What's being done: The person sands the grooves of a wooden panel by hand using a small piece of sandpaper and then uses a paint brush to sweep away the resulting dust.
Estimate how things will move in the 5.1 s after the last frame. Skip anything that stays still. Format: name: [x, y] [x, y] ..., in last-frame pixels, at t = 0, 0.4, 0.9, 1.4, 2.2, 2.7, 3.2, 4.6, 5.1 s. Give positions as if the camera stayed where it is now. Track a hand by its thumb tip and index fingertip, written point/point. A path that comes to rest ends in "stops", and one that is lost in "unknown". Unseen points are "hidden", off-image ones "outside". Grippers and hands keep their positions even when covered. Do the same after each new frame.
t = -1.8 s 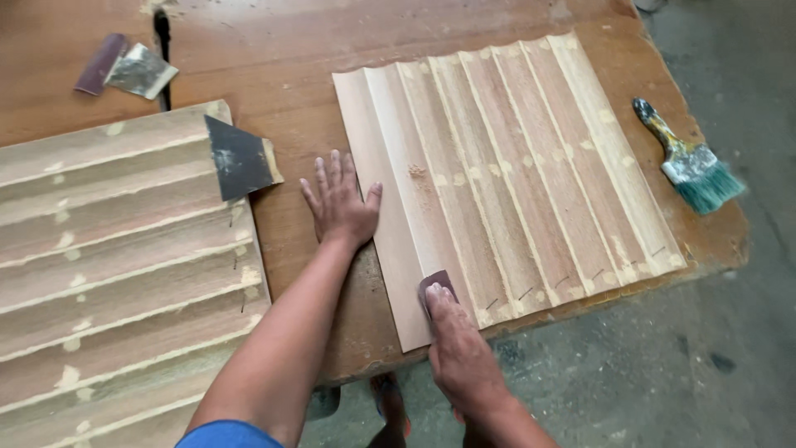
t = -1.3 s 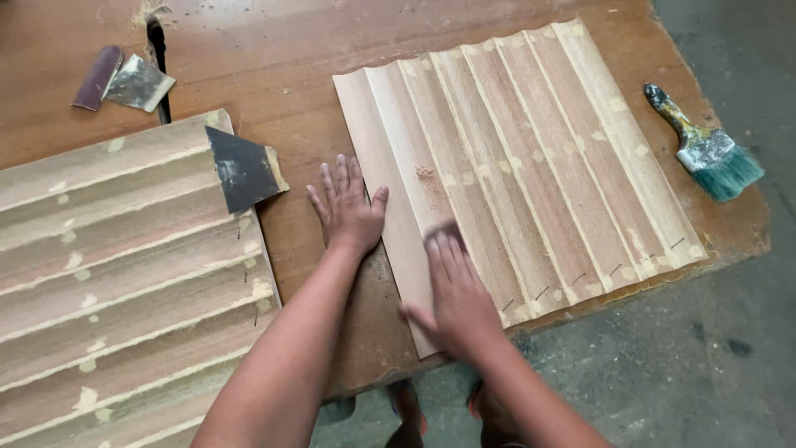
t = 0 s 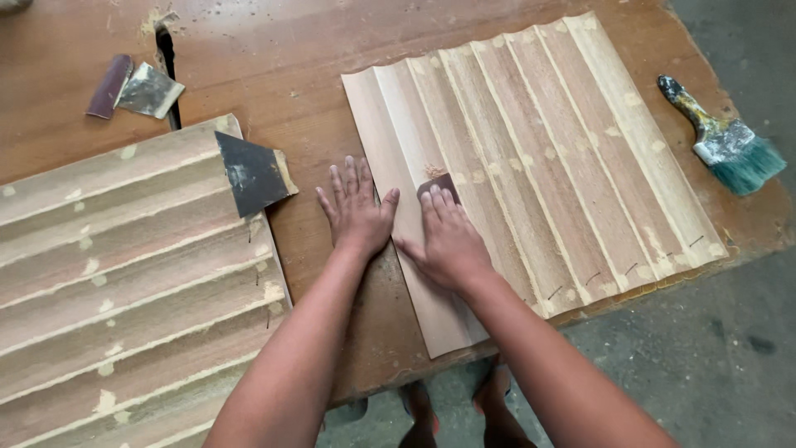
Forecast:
folded maroon sandpaper: [443, 205] [446, 217] [441, 201] [475, 296] [447, 216] [447, 221] [429, 164] [478, 303] [476, 294]
right hand: [394, 240]/[424, 192] [396, 257]/[427, 200] [387, 244]/[420, 190] [410, 361]/[452, 289] [392, 270]/[426, 200] [384, 281]/[424, 211] [380, 187]/[406, 160] [431, 374]/[460, 289] [428, 372]/[457, 283]

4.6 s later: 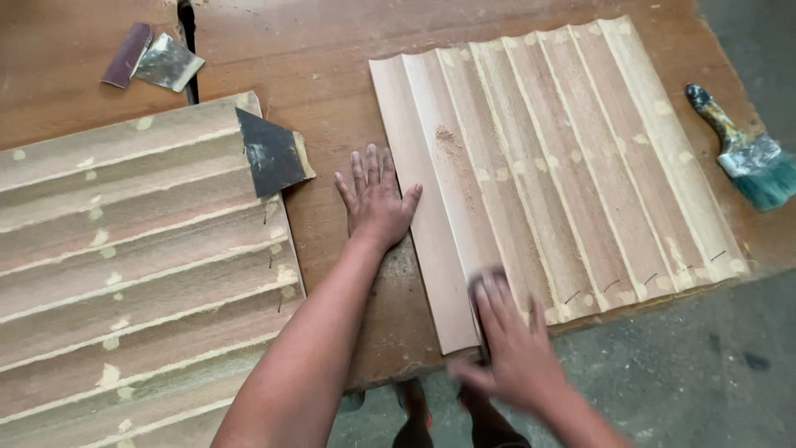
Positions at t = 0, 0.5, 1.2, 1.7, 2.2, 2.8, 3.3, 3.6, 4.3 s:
folded maroon sandpaper: [495, 300] [491, 291] [459, 180] [458, 177] [461, 186] [469, 215] [467, 204] [472, 211] [459, 179]
right hand: [442, 368]/[478, 284] [438, 366]/[472, 279] [402, 229]/[442, 173] [407, 215]/[443, 166] [415, 216]/[446, 171] [423, 271]/[452, 209] [428, 261]/[451, 197] [431, 264]/[451, 204] [421, 227]/[444, 172]

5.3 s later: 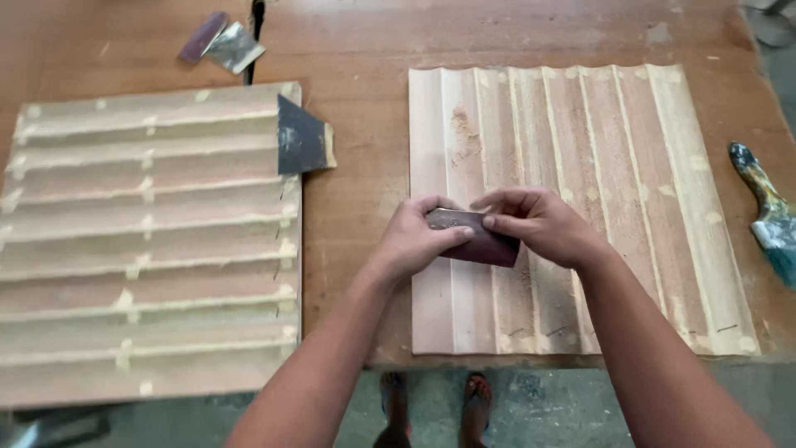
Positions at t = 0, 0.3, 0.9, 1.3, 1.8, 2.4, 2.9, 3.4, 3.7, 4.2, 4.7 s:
folded maroon sandpaper: [476, 238] [457, 261] [477, 264] [485, 304] [482, 266] [491, 322] [479, 325] [468, 229] [476, 295] [481, 296] [491, 326]
left hand: [470, 239]/[463, 214] [462, 281]/[462, 268] [555, 321]/[481, 249] [564, 371]/[495, 290] [558, 325]/[486, 252] [577, 372]/[497, 310] [555, 380]/[501, 316] [532, 266]/[472, 217] [551, 348]/[488, 287] [569, 364]/[492, 285] [568, 396]/[513, 319]
right hand: [486, 223]/[471, 210] [520, 203]/[535, 170] [505, 210]/[526, 163] [506, 209]/[526, 163] [503, 214]/[526, 166] [506, 208]/[528, 161] [504, 207]/[527, 160] outside [537, 210]/[550, 180] [531, 227]/[541, 187] [533, 226]/[541, 183]

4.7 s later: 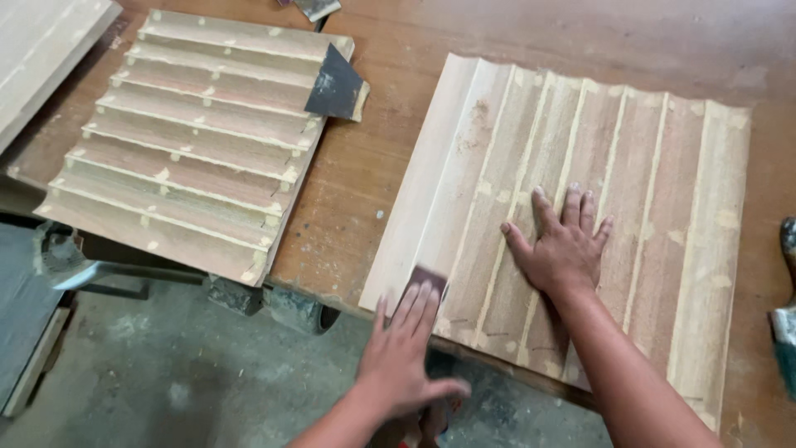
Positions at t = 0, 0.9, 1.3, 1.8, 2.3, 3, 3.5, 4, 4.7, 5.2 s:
folded maroon sandpaper: [422, 296] [431, 265] [449, 230] [446, 228] [440, 235] [422, 318] [427, 297] [432, 269] [459, 244] [459, 244]
left hand: [474, 391]/[435, 291] [473, 351]/[443, 258] [498, 297]/[456, 218] [492, 294]/[457, 221] [489, 293]/[457, 224] [464, 402]/[435, 310] [482, 371]/[439, 285] [495, 338]/[445, 255] [564, 100]/[535, 92] outside
right hand: [505, 225]/[535, 190] [503, 218]/[536, 183] [506, 219]/[539, 184] [502, 227]/[531, 199] [507, 227]/[548, 185] [513, 259]/[557, 218] [509, 258]/[552, 218] [506, 260]/[551, 218] [511, 259]/[555, 221] [517, 263]/[559, 222]

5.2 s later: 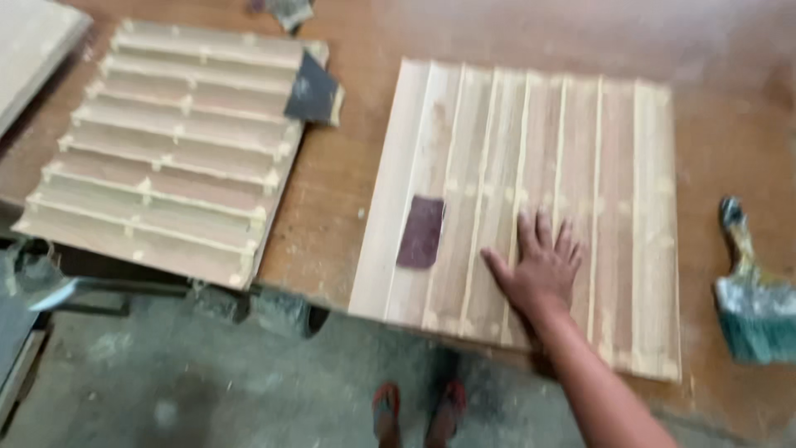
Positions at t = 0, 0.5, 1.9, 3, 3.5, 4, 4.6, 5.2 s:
folded maroon sandpaper: [422, 231] [417, 261] [420, 212] [422, 209] [419, 214] [414, 239] [401, 297] [405, 251]
left hand: outside/[650, 417] [467, 313]/[421, 245] [473, 261]/[429, 198] [474, 258]/[428, 192] [471, 272]/[425, 200] [458, 310]/[425, 227] [458, 389]/[411, 300] [467, 314]/[416, 234]

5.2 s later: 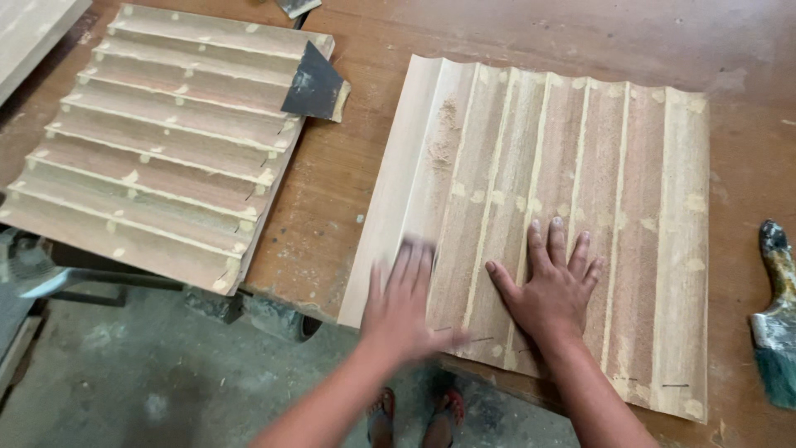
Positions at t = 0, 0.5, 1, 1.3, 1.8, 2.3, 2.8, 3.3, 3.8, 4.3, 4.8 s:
folded maroon sandpaper: [414, 266] [417, 256] [418, 246] [409, 282] [284, 379] [251, 350] [248, 357] [274, 354] [248, 324] [228, 355] [256, 391]
paint brush with green bristles: [780, 319] [780, 319] [780, 319] [780, 319] [795, 325] [555, 257] [463, 103] [474, 24] [435, 156] [352, 329] [439, 198]
left hand: [477, 334]/[427, 245] [489, 321]/[433, 234] [480, 311]/[435, 228] [459, 341]/[424, 264] [266, 403]/[277, 367] [233, 361]/[238, 332] [233, 366]/[246, 342] [263, 364]/[260, 340] [232, 335]/[215, 310] [213, 371]/[177, 351] [242, 405]/[226, 404]
right hand: [488, 266]/[534, 224] [490, 261]/[535, 220] [487, 263]/[532, 224] [486, 257]/[533, 216] [750, 328]/outside [539, 267]/[532, 252] [467, 137]/[469, 143] [471, 54]/[478, 38] [438, 160]/[433, 167] [367, 309]/[346, 305] [445, 188]/[447, 202]

